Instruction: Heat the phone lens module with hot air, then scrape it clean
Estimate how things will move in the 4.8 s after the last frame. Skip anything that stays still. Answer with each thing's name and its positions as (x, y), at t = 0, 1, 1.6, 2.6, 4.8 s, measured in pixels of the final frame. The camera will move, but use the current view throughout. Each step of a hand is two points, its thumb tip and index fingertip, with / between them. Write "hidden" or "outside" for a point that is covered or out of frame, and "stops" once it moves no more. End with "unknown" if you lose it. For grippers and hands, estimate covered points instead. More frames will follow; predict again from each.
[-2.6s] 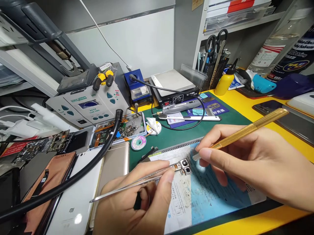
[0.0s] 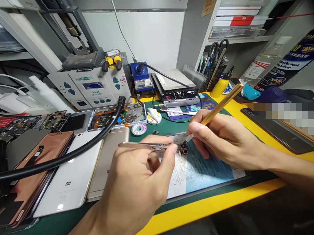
silver metal tweezers: (147, 146) (147, 147) (143, 150) (140, 154) hidden
gold-handled scalpel: (212, 114) (216, 113) (223, 108) (221, 117) (249, 98)
right hand: (185, 133)/(198, 139) (189, 124)/(200, 139) (193, 118)/(207, 135) (188, 132)/(203, 142) (209, 100)/(221, 119)

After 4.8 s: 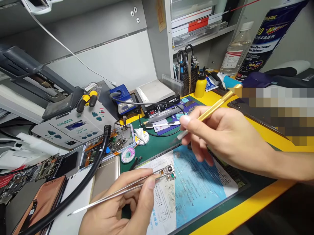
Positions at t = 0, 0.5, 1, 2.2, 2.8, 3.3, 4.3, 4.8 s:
silver metal tweezers: hidden hidden (95, 203) (118, 199) (121, 197) (123, 195) (126, 191) (149, 184)
gold-handled scalpel: (207, 114) (216, 101) (218, 100) (193, 140) (193, 138) (194, 139) (197, 135) (200, 132)
phone camera lens module: hidden hidden (171, 179) (172, 181) (172, 179) (172, 178) (173, 180) (194, 173)
right hand: (171, 124)/(191, 137) (182, 102)/(193, 122) (184, 101)/(195, 127) (172, 163)/(182, 168) (170, 163)/(181, 169) (171, 162)/(184, 170) (173, 158)/(186, 165) (175, 155)/(188, 163)

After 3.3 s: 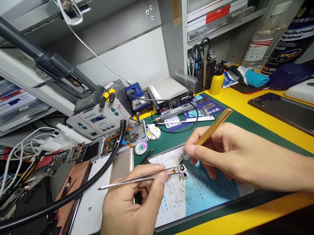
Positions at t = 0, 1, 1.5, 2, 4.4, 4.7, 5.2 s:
silver metal tweezers: (138, 180) (141, 177) (162, 173) (162, 174) hidden (157, 174) (149, 174)
gold-handled scalpel: (207, 135) (210, 132) (214, 128) (213, 122) (207, 136) stops
phone camera lens module: (183, 171) (184, 173) (205, 167) (192, 185) stops
left hand: (161, 171)/(165, 170) (163, 169)/(164, 168) (140, 168)/(145, 165) (126, 173)/(123, 177) unknown
right hand: (183, 156)/(195, 164) (185, 152)/(198, 160) (187, 150)/(200, 158) (186, 137)/(198, 144) (180, 155)/(190, 160) stops

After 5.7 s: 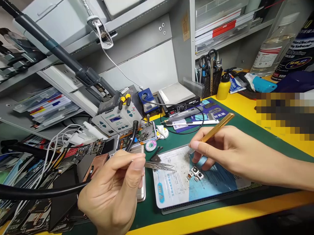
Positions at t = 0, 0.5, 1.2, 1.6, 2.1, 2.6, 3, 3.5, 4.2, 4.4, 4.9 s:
silver metal tweezers: (156, 166) (157, 157) (152, 161) (158, 163) (159, 162) (158, 162) (159, 163) (159, 164) (157, 162) stops
gold-handled scalpel: (211, 134) (226, 152) (211, 166) (212, 167) (213, 169) (213, 170) (213, 169) (213, 170) (224, 110) (215, 130) (208, 135)
phone camera lens module: (196, 174) (196, 174) (186, 167) (185, 167) (186, 167) (186, 168) (186, 168) (186, 168) (187, 166) stops
left hand: (137, 158)/(144, 157) (160, 159)/(165, 156) (160, 164)/(166, 158) (166, 164)/(171, 160) (166, 164)/(173, 161) (164, 164)/(173, 163) (165, 164)/(175, 164) (167, 165)/(174, 163) (165, 163)/(173, 161) (164, 164)/(173, 164) (165, 165)/(173, 164)
right hand: (185, 149)/(193, 154) (194, 155)/(187, 155) (194, 172)/(184, 165) (196, 170)/(184, 165) (196, 170)/(184, 166) (196, 169)/(184, 166) (197, 170)/(184, 167) (196, 170)/(184, 167) (194, 130)/(193, 143) (186, 142)/(200, 154) (188, 149)/(199, 156)

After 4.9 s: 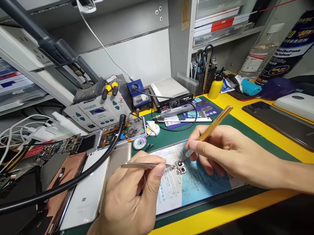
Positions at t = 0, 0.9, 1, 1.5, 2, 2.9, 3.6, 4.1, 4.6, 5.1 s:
gold-handled scalpel: (207, 133) (206, 133) (206, 133) (206, 134) (207, 134) (206, 133) (205, 134) (206, 136) (213, 142) (213, 142)
left hand: (157, 166)/(167, 166) (156, 167)/(165, 165) (156, 166)/(165, 164) (156, 167)/(166, 162) (155, 164)/(166, 164) (153, 163)/(166, 165) (155, 165)/(167, 178) (155, 166)/(164, 184) (155, 166)/(170, 170) (155, 168)/(169, 170)
right hand: (183, 148)/(195, 155) (185, 150)/(196, 156) (185, 150)/(196, 157) (184, 149)/(195, 156) (184, 146)/(195, 156) (183, 151)/(192, 155) (184, 153)/(194, 156) (183, 154)/(194, 157) (185, 158)/(191, 164) (185, 157)/(194, 165)

